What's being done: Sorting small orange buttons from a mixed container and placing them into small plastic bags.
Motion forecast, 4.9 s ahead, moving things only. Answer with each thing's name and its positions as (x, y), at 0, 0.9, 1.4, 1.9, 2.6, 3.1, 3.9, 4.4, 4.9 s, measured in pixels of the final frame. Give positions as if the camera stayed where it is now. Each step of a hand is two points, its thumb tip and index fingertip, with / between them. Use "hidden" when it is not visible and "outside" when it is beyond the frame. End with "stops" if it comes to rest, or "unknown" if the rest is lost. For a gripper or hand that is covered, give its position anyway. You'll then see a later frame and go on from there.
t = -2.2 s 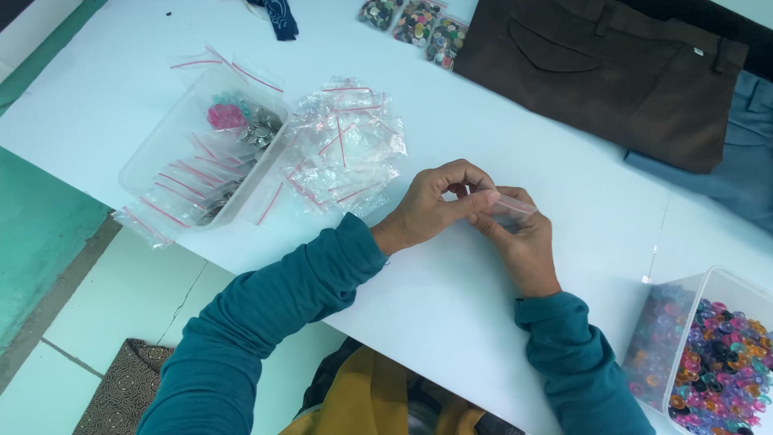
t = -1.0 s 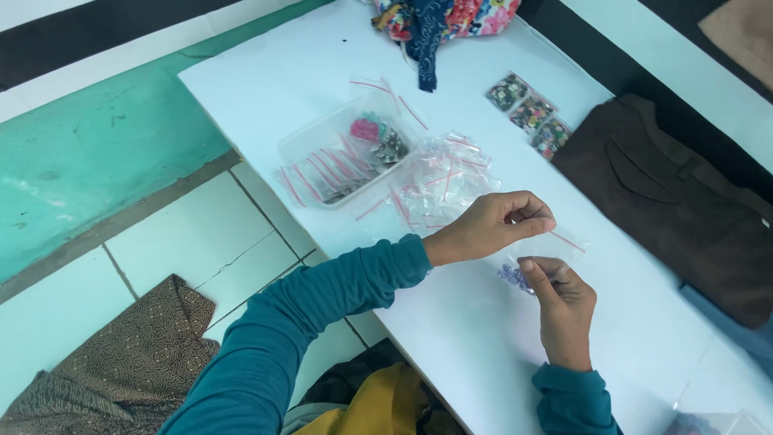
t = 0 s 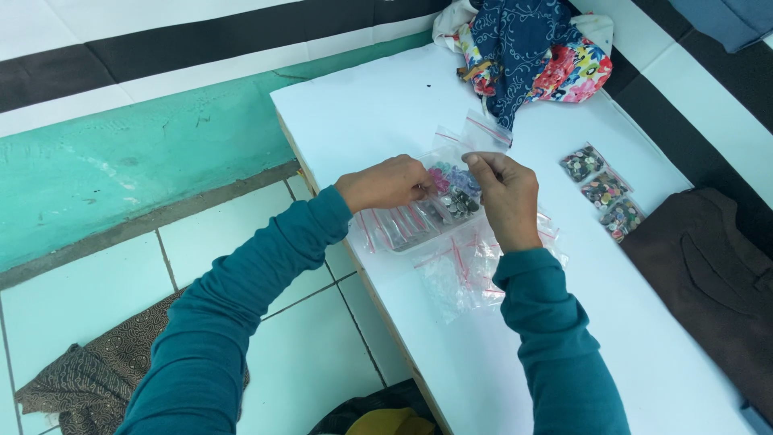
zip bag of purple buttons: (463, 167) (439, 169) (432, 170) (425, 171) stops
left hand: (427, 200)/(432, 197) (417, 182)/(431, 186) (506, 222)/(504, 220) outside outside outside outside outside outside
right hand: (472, 157)/(466, 157) (459, 164)/(462, 146) (587, 242)/(582, 223) outside outside outside outside outside outside

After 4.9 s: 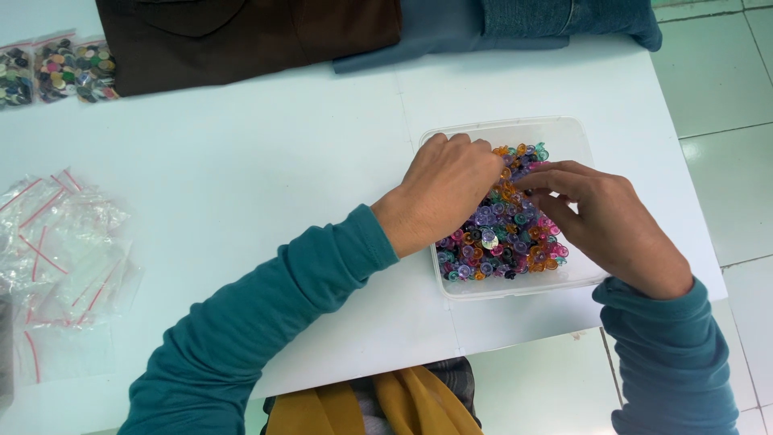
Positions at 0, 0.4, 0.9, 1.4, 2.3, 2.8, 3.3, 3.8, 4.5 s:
left hand: (470, 173)/(478, 185) (483, 171)/(477, 180) (499, 175)/(492, 183) (488, 169)/(506, 164) (260, 212)/(256, 205) (269, 210)/(262, 203) (280, 173)/(278, 164) (479, 171)/(486, 189) (485, 173)/(485, 185)
right hand: (542, 199)/(516, 182) (521, 201)/(509, 190) (530, 192)/(521, 180) (528, 192)/(508, 173) (289, 208)/(272, 195) (280, 217)/(265, 206) (304, 178)/(285, 158) (524, 195)/(505, 186) (514, 189)/(505, 180)

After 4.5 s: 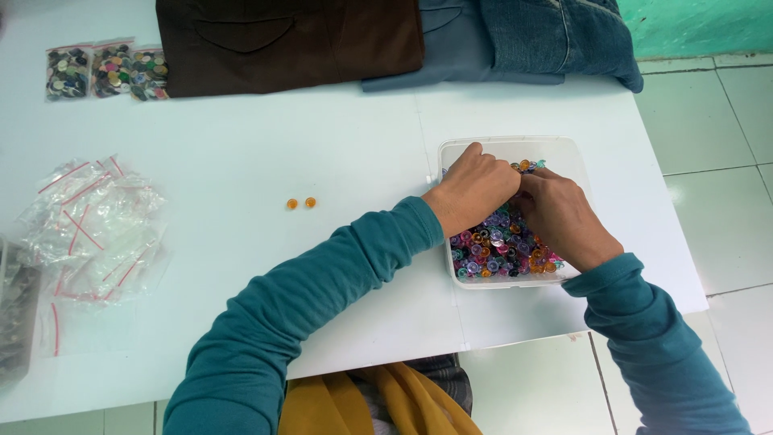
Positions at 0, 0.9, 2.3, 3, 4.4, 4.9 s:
orange button: hidden (346, 232) (304, 219) hidden (303, 221) (303, 221)
left hand: (494, 185)/(494, 195) (306, 218)/(306, 219) (291, 224)/(288, 210) (352, 223)/(352, 214) (474, 225)/(470, 220) (298, 237)/(290, 228)
right hand: (520, 199)/(511, 191) (355, 241)/(346, 226) (312, 223)/(312, 211) (357, 246)/(352, 233) (500, 224)/(504, 213) (340, 232)/(338, 217)

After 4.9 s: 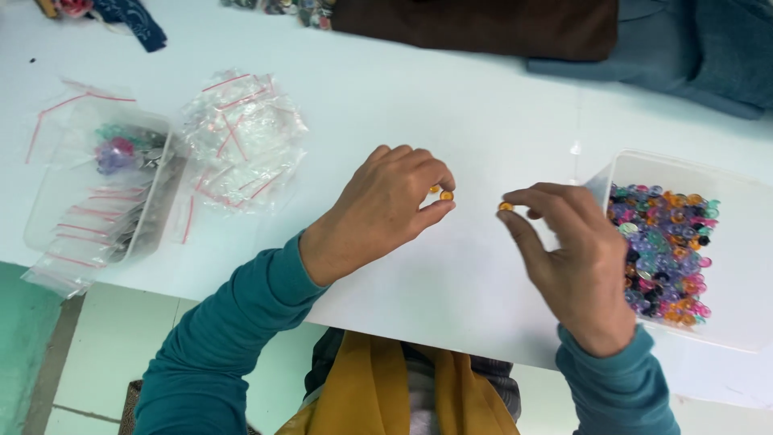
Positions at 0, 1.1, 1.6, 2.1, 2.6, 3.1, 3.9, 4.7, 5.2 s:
orange button: (446, 196) (414, 204) stops
orange button: (505, 207) (431, 206) (427, 206) stops
orange button: hidden hidden hidden hidden hidden (629, 250) (426, 226) (429, 224) hidden
left hand: (449, 204)/(445, 193) (414, 211)/(412, 193) (547, 251)/(538, 242) (600, 278)/(612, 271) (608, 269)/(606, 273) (584, 260)/(571, 249) (405, 225)/(399, 218) (406, 225)/(398, 215) (486, 232)/(487, 220)
right hand: (504, 213)/(510, 197) (436, 212)/(436, 197) (563, 258)/(570, 242) (637, 285)/(634, 275) (654, 283)/(657, 267) (637, 260)/(646, 241) (430, 228)/(432, 221) (430, 229)/(436, 219) (505, 244)/(503, 230)

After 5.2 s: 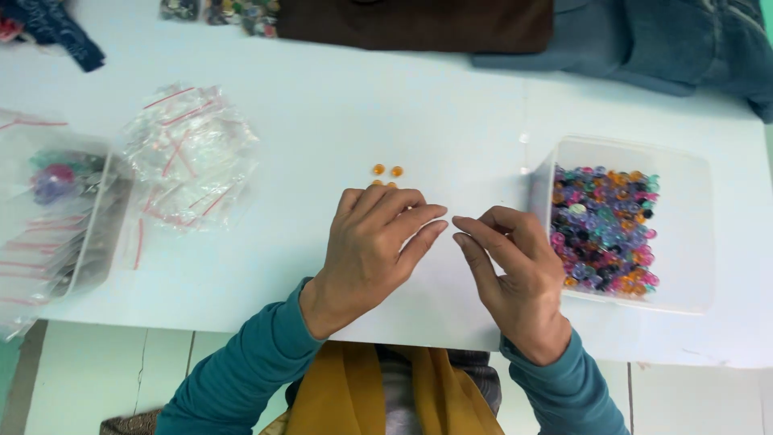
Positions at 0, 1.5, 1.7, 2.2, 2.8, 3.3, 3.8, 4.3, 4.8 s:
orange button: hidden (638, 255) (626, 241) (416, 254) (378, 247) stops
purple button: hidden hidden hidden (372, 237) (366, 243) (421, 232) (488, 220) hidden hidden
left hand: (441, 225)/(441, 214) (595, 226)/(591, 239) (582, 228)/(580, 227) (369, 247)/(367, 245) (363, 256)/(361, 247) (363, 257)/(361, 250) (358, 253)/(358, 245) (344, 245)/(345, 240) (332, 244)/(335, 243)
right hand: (462, 235)/(459, 221) (646, 261)/(647, 253) (628, 249)/(635, 240) (419, 258)/(416, 245) (382, 250)/(383, 240) (373, 243)/(373, 239) (502, 222)/(501, 213) (509, 243)/(512, 235) (397, 274)/(387, 263)

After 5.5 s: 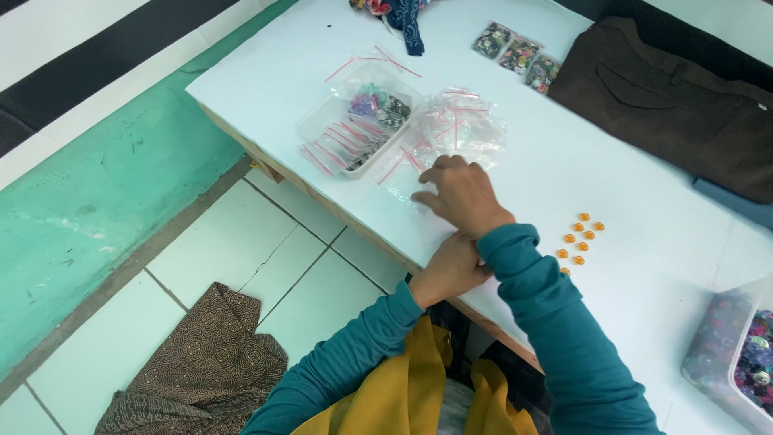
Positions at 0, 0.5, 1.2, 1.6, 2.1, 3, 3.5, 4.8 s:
orange button: (599, 226) (599, 226) (599, 226) (599, 226) hidden hidden (594, 225) (627, 190)
empty clear zip bag: (407, 185) (417, 189) (616, 146) (601, 180) (610, 186) (612, 189) (599, 178) (599, 187)
left hand: (497, 262)/(494, 260) (486, 272)/(484, 270) (626, 145)/(615, 165) (602, 177)/(597, 176) (619, 167)/(606, 174) (617, 216)/(633, 177) (613, 200)/(623, 157) (610, 209)/(623, 169)
right hand: (418, 194)/(423, 184) (433, 197)/(436, 193) (614, 181)/(616, 177) (645, 185)/(644, 174) (599, 198)/(609, 187) (633, 198)/(625, 192) (603, 220)/(607, 211) (637, 189)/(641, 175)

